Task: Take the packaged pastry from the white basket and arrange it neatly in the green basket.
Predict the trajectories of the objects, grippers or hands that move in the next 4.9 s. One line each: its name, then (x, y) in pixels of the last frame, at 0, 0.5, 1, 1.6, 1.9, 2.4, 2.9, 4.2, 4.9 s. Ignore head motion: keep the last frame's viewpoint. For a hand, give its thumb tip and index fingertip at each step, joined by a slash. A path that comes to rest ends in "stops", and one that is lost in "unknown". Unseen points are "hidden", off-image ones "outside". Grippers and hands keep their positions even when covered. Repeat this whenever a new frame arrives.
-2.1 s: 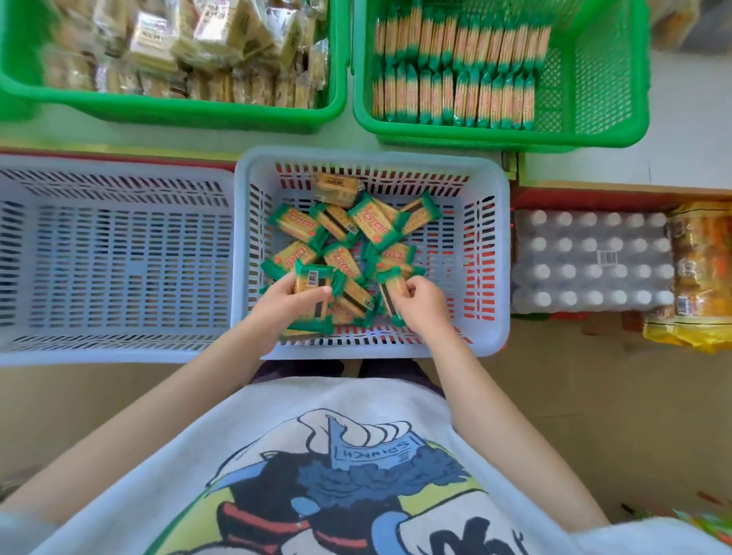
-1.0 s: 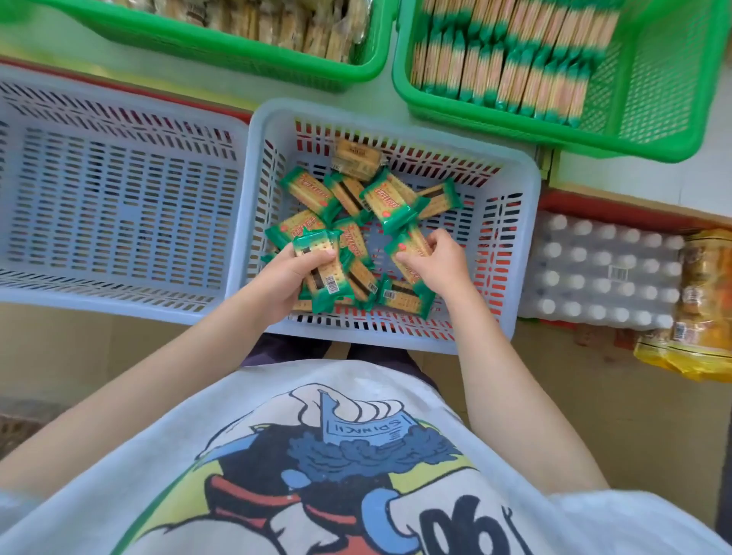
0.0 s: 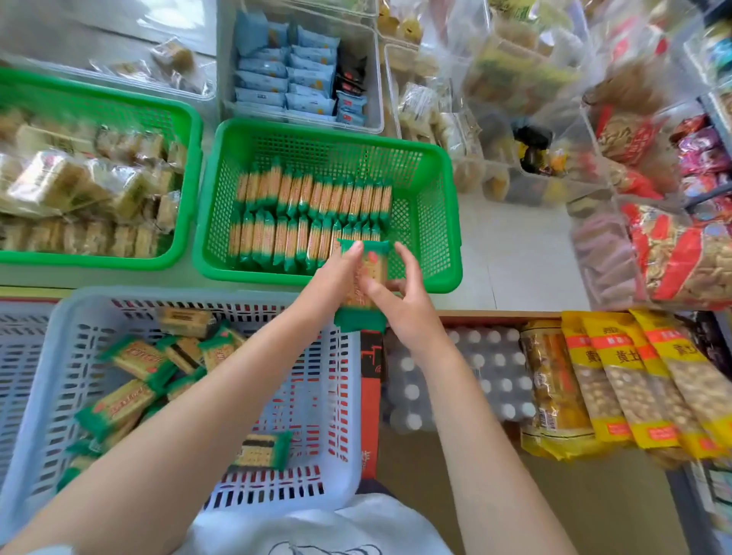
bunch of green-edged pastry packets: (361, 284) (399, 240) (397, 248) (401, 253) stops
green-edged pastry packet: (261, 450) (261, 450) (261, 450) (261, 450) (249, 446) (152, 454) (80, 477) (0, 496) (66, 432)
green-edged pastry packet: (197, 446) (197, 446) (197, 446) (197, 446) (197, 446) (198, 450) (200, 454) (134, 449) (146, 408)
left hand: (368, 240)/(372, 253) (348, 271)/(344, 272) (348, 271)/(344, 273) (232, 337)/(245, 335) (163, 435)/(173, 439) (147, 440)/(171, 434) (86, 472)/(96, 449) (6, 464)/(11, 465) (46, 391)/(56, 383)
right hand: (359, 276)/(393, 241) (384, 247)/(431, 213) (378, 246)/(416, 248) (304, 343)/(309, 348) (232, 459)/(264, 424) (165, 427)/(165, 440) (205, 452)/(223, 437) (132, 447)/(161, 447) (142, 394)/(138, 393)

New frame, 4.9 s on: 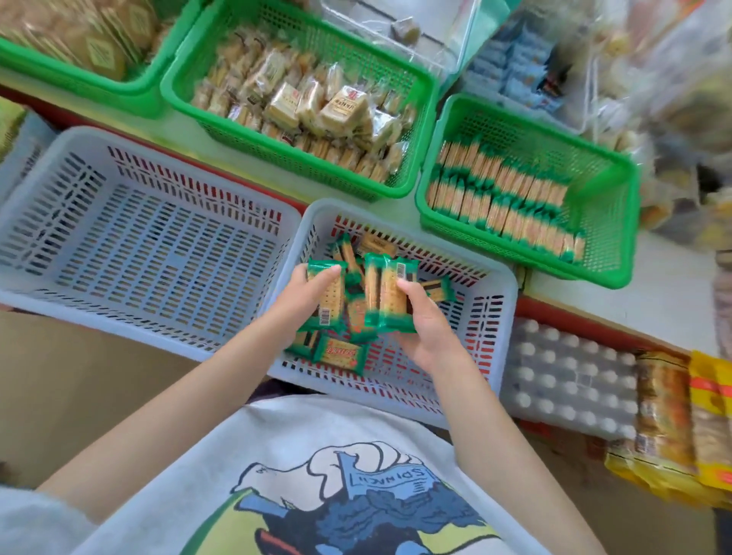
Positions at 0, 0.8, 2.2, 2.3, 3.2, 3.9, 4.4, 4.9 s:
green-edged pastry packet: (325, 295) (567, 234) hidden hidden hidden hidden hidden hidden
left hand: (340, 259)/(315, 261) (599, 204)/(566, 222) (528, 219)/(505, 211) stops
right hand: (392, 283)/(377, 284) (589, 226)/(578, 216) (567, 187)/(569, 180) (564, 185)/(565, 182) (560, 164)/(565, 175) (544, 198)/(569, 182) (543, 202)/(565, 187) (544, 210)/(575, 194)

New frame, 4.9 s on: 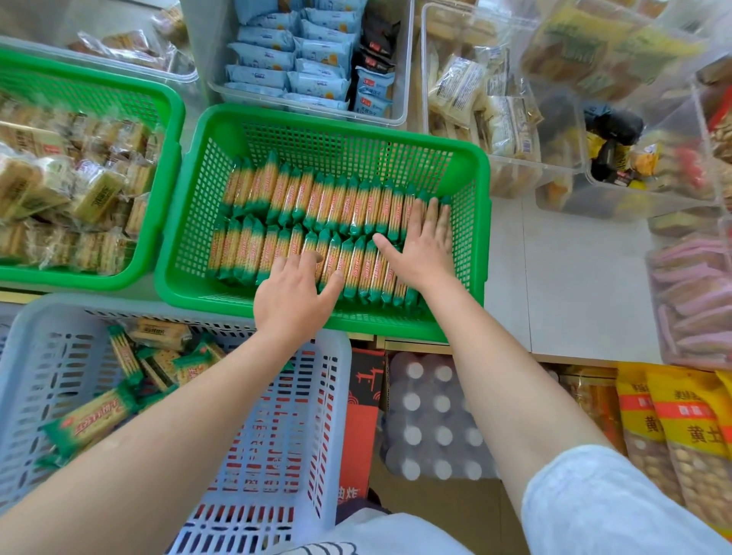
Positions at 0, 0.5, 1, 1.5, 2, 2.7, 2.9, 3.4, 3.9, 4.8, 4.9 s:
green-edged pastry packet: hidden (236, 394) (252, 366) (235, 362) (70, 470) (33, 487) (37, 479) outside outside outside (30, 347)
green-edged pastry packet: (193, 367) (193, 367) (193, 367) (193, 367) (193, 367) (201, 426) (178, 428) (14, 469) hidden hidden hidden
left hand: (336, 268)/(316, 256) (291, 284)/(296, 282) (89, 450)/(102, 439) (30, 483)/(51, 475) (72, 468)/(75, 462) (40, 473)/(49, 465) (40, 475)/(51, 448) outside/(50, 437) outside outside/(18, 353) outside/(62, 311)
right hand: (378, 236)/(424, 201) (346, 315)/(338, 328) (242, 355)/(258, 372) (233, 361)/(239, 368) (147, 424)/(137, 418) (164, 425)/(225, 398) (140, 419)/(188, 407) (1, 471)/(1, 476) (116, 474)/(138, 467) outside/(39, 350) outside/(51, 338)

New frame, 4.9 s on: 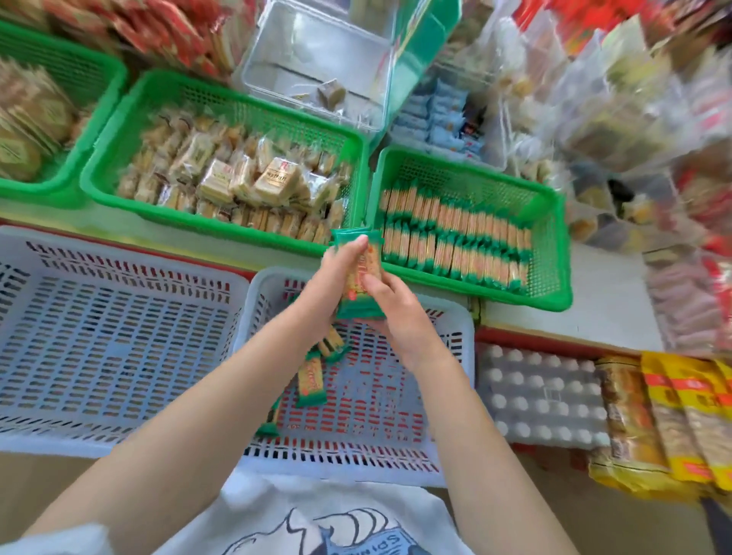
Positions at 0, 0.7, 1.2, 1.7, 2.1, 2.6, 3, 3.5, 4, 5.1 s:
green-edged pastry packet: (359, 272) (410, 218) (412, 227) stops
green-edged pastry packet: (310, 379) (310, 379) (310, 379) (304, 377) (314, 381) (281, 364) (277, 358) (282, 352) (281, 389) (342, 323)
green-edged pastry packet: (285, 360) (285, 360) (285, 360) (285, 360) (285, 360) (281, 354) (274, 352) (280, 346) (272, 392) (357, 308)
green-edged pastry packet: (268, 408) (268, 408) (268, 408) (268, 408) (268, 408) (268, 408) (268, 408) (268, 408) (268, 421) (347, 344)
left hand: (372, 237)/(366, 256) (378, 254)/(371, 233) (338, 274)/(337, 267) (230, 373)/(227, 376) (233, 368)/(228, 372) (228, 369)/(227, 375) (231, 369)/(230, 376) (231, 368)/(230, 374) (231, 369)/(229, 373) (283, 291)/(282, 298)
right hand: (359, 271)/(359, 271) (388, 239)/(411, 232) (387, 290)/(378, 292) (304, 369)/(335, 367) (311, 377)/(316, 383) (268, 356)/(283, 364) (248, 357)/(273, 363) (267, 348)/(281, 361) (266, 396)/(274, 389) (353, 303)/(336, 320)

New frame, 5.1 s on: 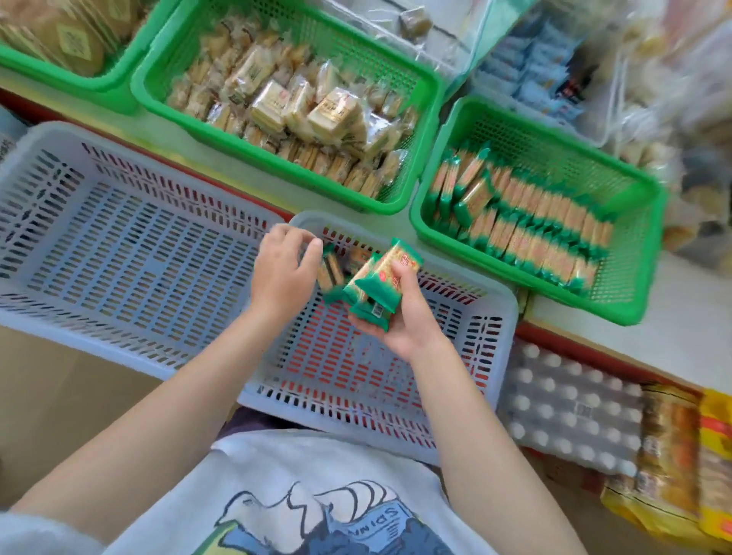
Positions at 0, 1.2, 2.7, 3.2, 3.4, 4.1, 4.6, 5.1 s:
clear-wrapped square pastry: (359, 257) (359, 257) (359, 257) (359, 257) (359, 257) (359, 257) (371, 266) (330, 261)
green-edged pastry packet: (372, 286) (496, 226) (496, 226) hidden hidden hidden hidden hidden
green-edged pastry packet: (356, 300) (356, 300) (314, 292) (492, 256) (562, 228) (549, 218) stops
green-edged pastry packet: (331, 274) (331, 274) (307, 291) (482, 252) (555, 226) (529, 215) stops
left hand: (315, 239)/(313, 247) (329, 273)/(321, 256) (283, 292)/(277, 292) (440, 236)/(434, 213) (454, 241)/(435, 205) (375, 248)/(372, 232) (273, 264)/(276, 289) (267, 250)/(268, 255)
right hand: (388, 266)/(366, 281) (403, 276)/(391, 278) (303, 285)/(318, 294) (501, 242)/(487, 251) (567, 218)/(574, 226) (422, 267)/(413, 271) (360, 261)/(391, 274) (342, 256)/(343, 257)

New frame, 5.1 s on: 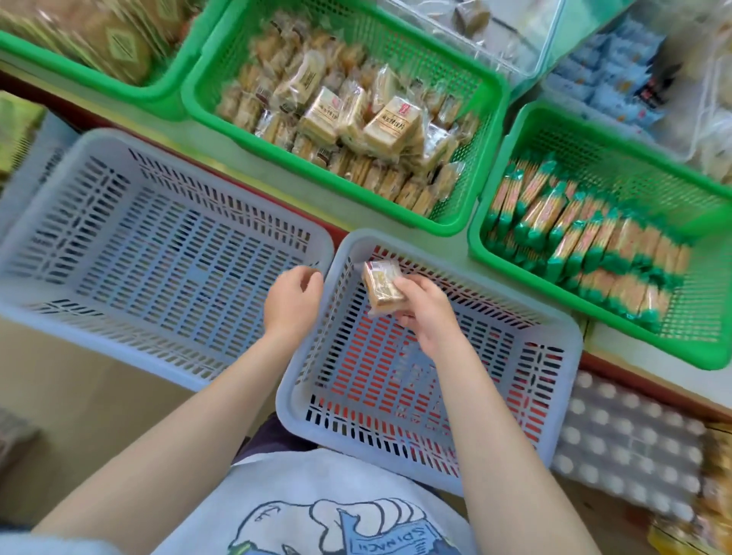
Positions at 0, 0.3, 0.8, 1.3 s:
clear-wrapped square pastry: (384, 286) (411, 161) (381, 55) (381, 55)
left hand: (318, 271)/(317, 274) (339, 179)/(319, 140) (331, 183)/(314, 145) (330, 172)/(314, 143)
right hand: (396, 280)/(396, 281) (422, 170)/(435, 163) (360, 150)/(367, 109) (382, 148)/(391, 109)

